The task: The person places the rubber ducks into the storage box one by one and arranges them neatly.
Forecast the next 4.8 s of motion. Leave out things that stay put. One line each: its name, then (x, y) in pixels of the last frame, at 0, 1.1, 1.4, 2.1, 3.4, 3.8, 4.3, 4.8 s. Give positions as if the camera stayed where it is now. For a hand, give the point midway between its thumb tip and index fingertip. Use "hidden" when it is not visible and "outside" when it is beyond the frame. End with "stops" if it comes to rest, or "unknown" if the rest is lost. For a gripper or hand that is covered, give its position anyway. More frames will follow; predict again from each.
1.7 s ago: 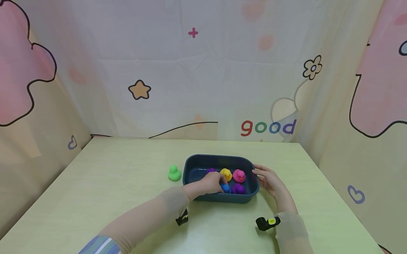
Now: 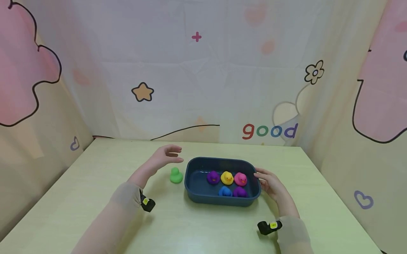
green rubber duck: (176, 176) (176, 176) (176, 176) (176, 175) (168, 168) (170, 169) stops
left hand: (186, 152) (181, 164) (182, 166) (181, 168) (173, 163) (176, 164) (177, 164) (175, 158)

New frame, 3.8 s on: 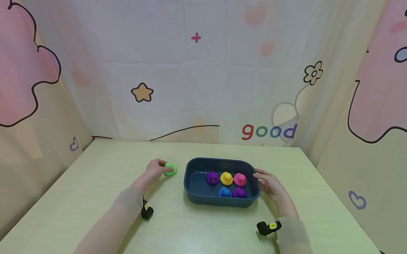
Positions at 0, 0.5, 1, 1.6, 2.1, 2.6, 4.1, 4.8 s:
green rubber duck: (170, 169) (171, 170) (172, 170) (172, 170) (172, 170) (171, 170) (165, 162) (173, 158)
left hand: (175, 164) (176, 164) (175, 158) (176, 163) (176, 165) (177, 166) (172, 158) (179, 155)

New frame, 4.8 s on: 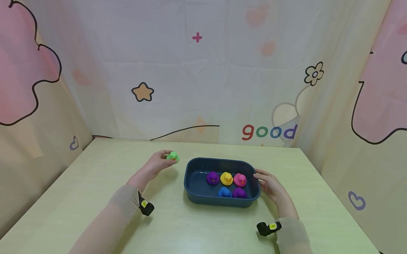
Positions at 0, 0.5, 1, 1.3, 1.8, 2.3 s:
green rubber duck: (173, 157) (189, 159) (203, 168) (207, 175) (210, 184) (210, 188)
left hand: (179, 155) (194, 155) (209, 166) (212, 172) (215, 181) (214, 185)

